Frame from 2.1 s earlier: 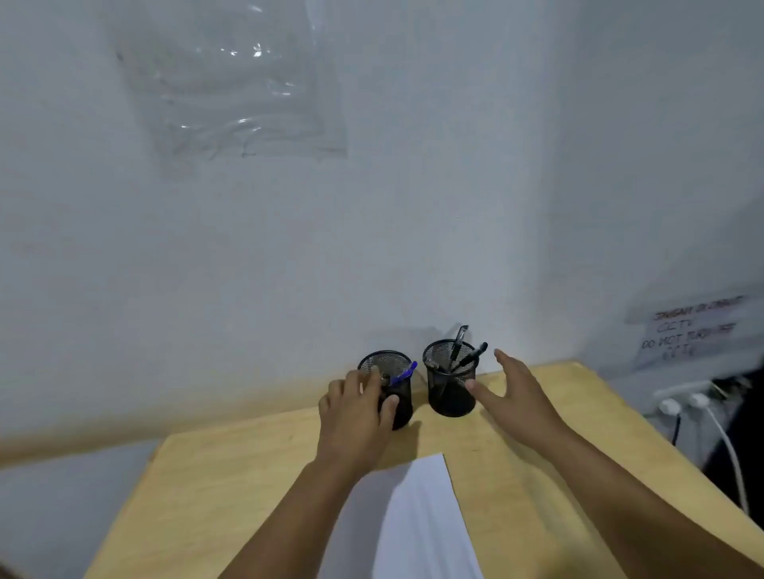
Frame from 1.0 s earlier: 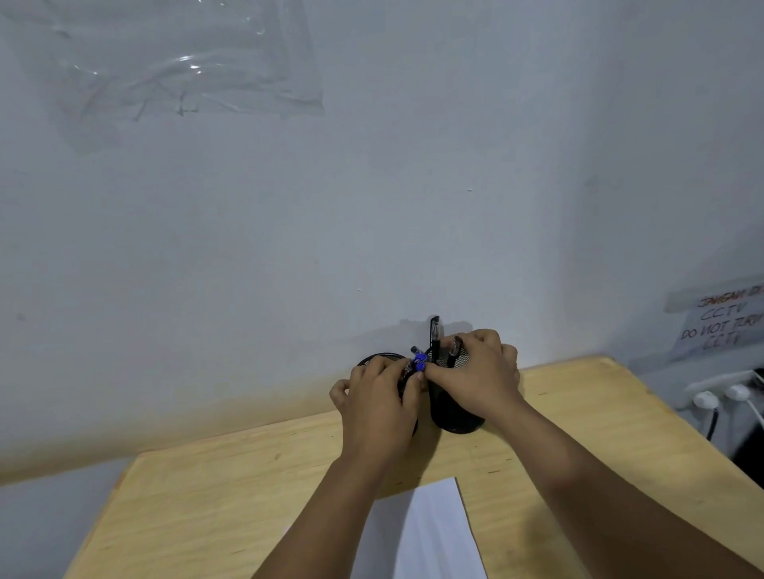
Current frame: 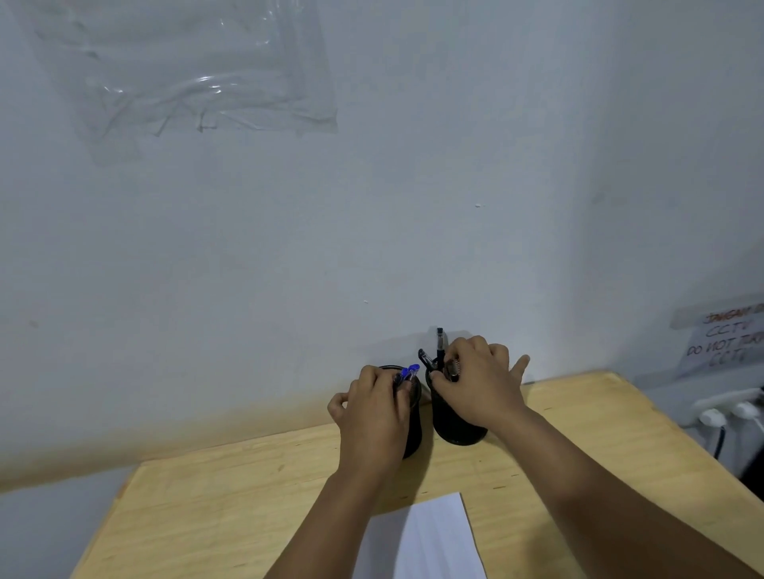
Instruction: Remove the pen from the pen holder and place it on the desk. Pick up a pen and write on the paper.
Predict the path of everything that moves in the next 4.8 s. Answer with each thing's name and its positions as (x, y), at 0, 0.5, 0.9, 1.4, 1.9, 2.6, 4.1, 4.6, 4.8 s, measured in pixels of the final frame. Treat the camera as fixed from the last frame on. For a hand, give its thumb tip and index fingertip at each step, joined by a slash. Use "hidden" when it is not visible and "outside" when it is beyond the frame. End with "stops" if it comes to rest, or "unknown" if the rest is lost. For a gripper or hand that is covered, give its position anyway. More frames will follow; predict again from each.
black gel pen: hidden hidden hidden (283, 413) outside outside outside outside outside
black gel pen: (452, 372) (455, 371) (470, 367) (415, 436) outside outside stops
black gel pen: (441, 351) (440, 360) (456, 357) (382, 395) outside outside outside stops
black gel pen: (429, 363) (429, 362) (443, 355) (370, 412) outside outside stops
pair of blue gel pens: (407, 374) (409, 372) (391, 366) (303, 422) outside outside stops
left hand: (398, 380)/(404, 382) (399, 378)/(405, 380) (381, 357)/(392, 365) (298, 387)/(319, 397) outside outside outside outside outside
right hand: (435, 368)/(448, 362) (435, 365)/(437, 363) (441, 342)/(440, 345) (374, 384)/(373, 378) outside outside outside outside outside

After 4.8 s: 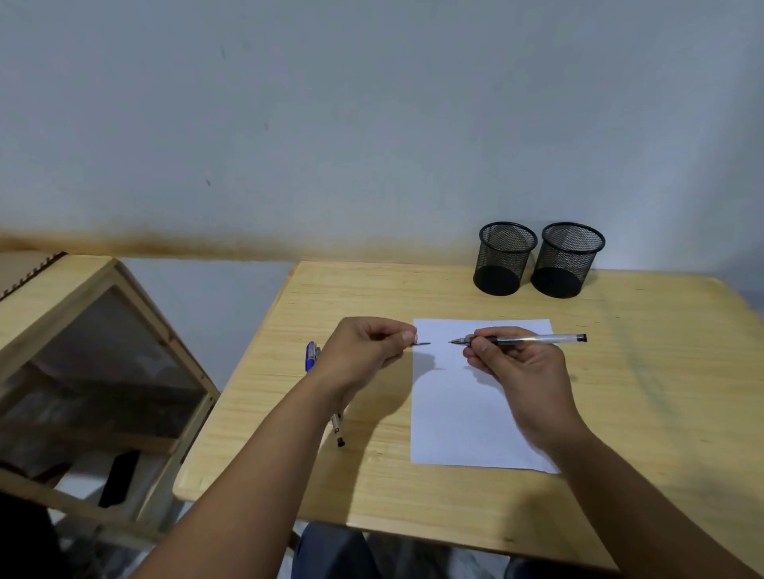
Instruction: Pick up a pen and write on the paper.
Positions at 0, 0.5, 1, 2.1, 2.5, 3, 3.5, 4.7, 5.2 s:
black gel pen: (519, 339) (535, 355) (540, 366) (463, 301) (461, 302) (465, 300) (460, 303) stops
clear pen cap with black clip: (415, 344) (406, 339) (399, 335) stops
left hand: (410, 335)/(416, 334) (395, 341)/(402, 349) (430, 373)/(426, 356) (456, 417)/(437, 380) (451, 419)/(432, 383) (447, 395)/(431, 356) stops
right hand: (478, 342)/(475, 336) (500, 350)/(491, 344) (499, 363)/(499, 358) (432, 308)/(437, 311) (430, 308)/(435, 313) (434, 304)/(438, 310) (430, 308)/(435, 312) stops

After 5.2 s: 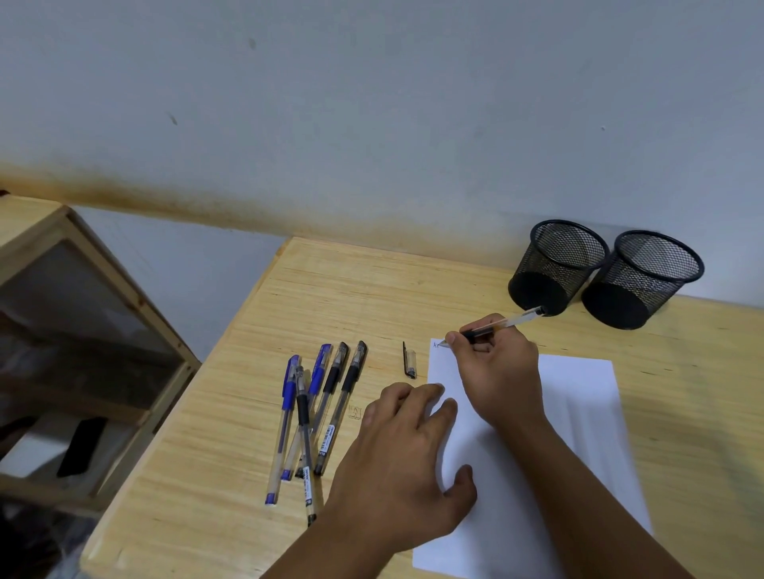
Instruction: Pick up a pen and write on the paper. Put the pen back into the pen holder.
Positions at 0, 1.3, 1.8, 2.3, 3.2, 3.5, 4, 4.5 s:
black gel pen: (491, 327) (513, 324) (578, 368) (660, 445) (680, 447) (675, 477) (676, 489) (674, 318)
clear pen cap with black clip: (409, 361) (409, 361) (409, 361) (408, 359) (546, 444) (574, 478) (578, 493) hidden
left hand: (468, 468)/(454, 402) (470, 464)/(456, 392) (472, 448)/(461, 392) (410, 357)/(399, 378) (539, 454)/(538, 434) (570, 477)/(575, 467) (577, 494)/(587, 485) (587, 394)/(573, 357)
right hand: (452, 333)/(458, 337) (468, 326)/(472, 333) (525, 367)/(525, 372) (593, 444)/(592, 445) (603, 455)/(609, 439) (601, 494)/(603, 465) (621, 515)/(609, 466) (683, 357)/(687, 336)

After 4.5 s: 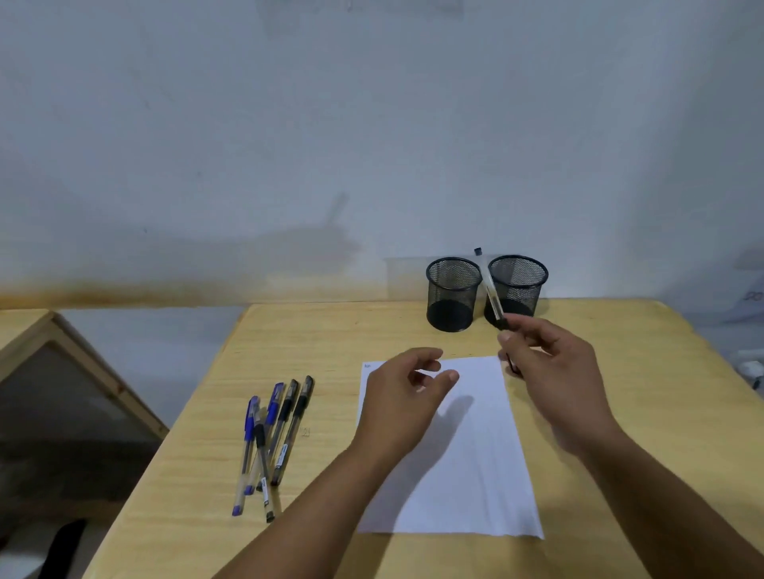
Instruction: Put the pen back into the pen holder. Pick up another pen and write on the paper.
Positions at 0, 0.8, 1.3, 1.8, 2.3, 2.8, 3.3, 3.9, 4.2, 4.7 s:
black gel pen: (497, 308) (463, 281) stops
black gel pen: (263, 464) (263, 464) (263, 464) (263, 464) (268, 451) (367, 419) (411, 419) (409, 421) (434, 424) (443, 455)
clear pen cap with black clip: hidden hidden hidden hidden hidden (334, 393) (387, 408) (375, 406) (337, 382) (337, 384)
left hand: (453, 371)/(444, 348) (465, 293)/(440, 274) (428, 316)/(408, 293) (251, 390)/(282, 373) (248, 408)/(264, 393) (330, 392)/(334, 387) (378, 402)/(385, 404) (376, 410)/(382, 409) (326, 390)/(329, 383) (340, 388)/(334, 384)
right hand: (504, 332)/(501, 318) (471, 272)/(471, 273) (471, 293)/(469, 285) (284, 444)/(299, 441) (277, 488)/(284, 482) (384, 438)/(382, 430) (400, 416)/(398, 421) (395, 421)/(391, 421) (433, 418)/(414, 398) (426, 423)/(419, 405)

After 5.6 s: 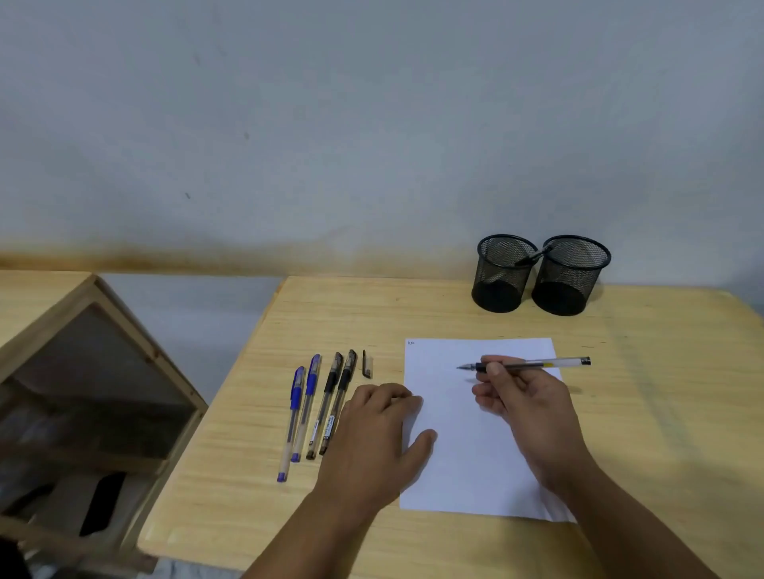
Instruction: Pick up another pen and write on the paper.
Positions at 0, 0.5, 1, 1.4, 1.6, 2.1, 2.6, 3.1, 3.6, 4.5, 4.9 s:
black gel pen: (524, 364) (464, 319) (456, 320) (452, 321) (452, 321) (455, 321) (455, 320) (456, 320) (455, 320) (522, 348) (562, 375)
left hand: (434, 426)/(424, 393) (434, 429)/(422, 391) (433, 431)/(418, 387) (431, 431)/(418, 390) (431, 431)/(418, 388) (433, 432)/(420, 391) (433, 431)/(419, 391) (432, 434)/(419, 391) (432, 429)/(419, 388) (421, 414)/(413, 375) (367, 367)/(360, 387)
right hand: (494, 366)/(483, 361) (435, 330)/(437, 325) (427, 330)/(435, 334) (425, 334)/(432, 336) (425, 332)/(431, 334) (427, 333)/(435, 334) (427, 332)/(435, 333) (429, 333)/(437, 334) (428, 335)/(436, 335) (480, 354)/(483, 355) (510, 379)/(515, 376)

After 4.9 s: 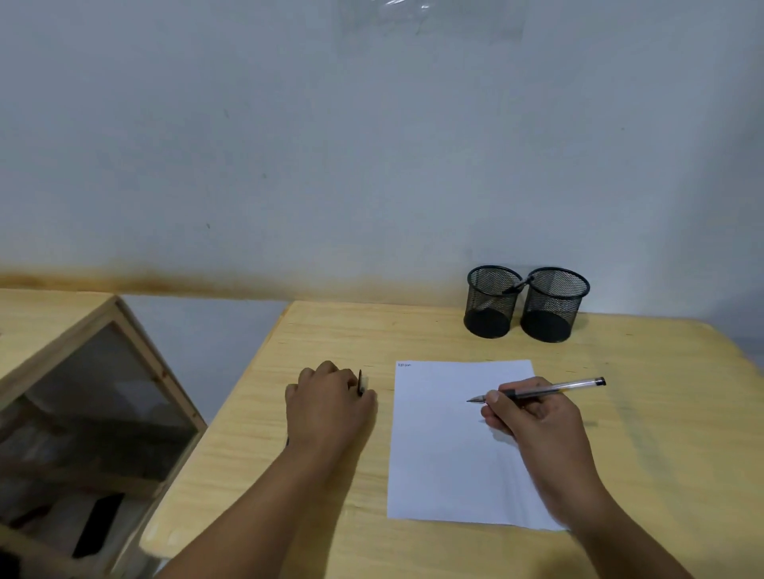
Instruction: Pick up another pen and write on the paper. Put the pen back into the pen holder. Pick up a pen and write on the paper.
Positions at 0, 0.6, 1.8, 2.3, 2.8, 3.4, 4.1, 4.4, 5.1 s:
black gel pen: (536, 390) (529, 382) (512, 391) (529, 307) (509, 279) (510, 276) (492, 289) stops
black gel pen: (337, 406) (337, 406) (337, 406) (337, 406) (337, 406) (337, 406) (337, 406) (335, 422) (367, 416)
clear pen cap with black clip: (361, 383) (423, 394) (455, 415) hidden hidden hidden hidden hidden hidden
left hand: (363, 384)/(355, 403) (404, 400)/(409, 391) (448, 417)/(456, 409) (467, 354)/(466, 347) (496, 312)/(458, 285) (490, 312)/(462, 294) (339, 372)/(352, 367) (341, 376)/(362, 375) (350, 385)/(366, 378)
right hand: (492, 396)/(496, 393) (479, 389)/(484, 387) (473, 406)/(478, 393) (535, 330)/(532, 319) (522, 278)/(517, 280) (505, 281)/(513, 268) (352, 415)/(361, 418) (323, 422)/(341, 423) (373, 427)/(367, 412)

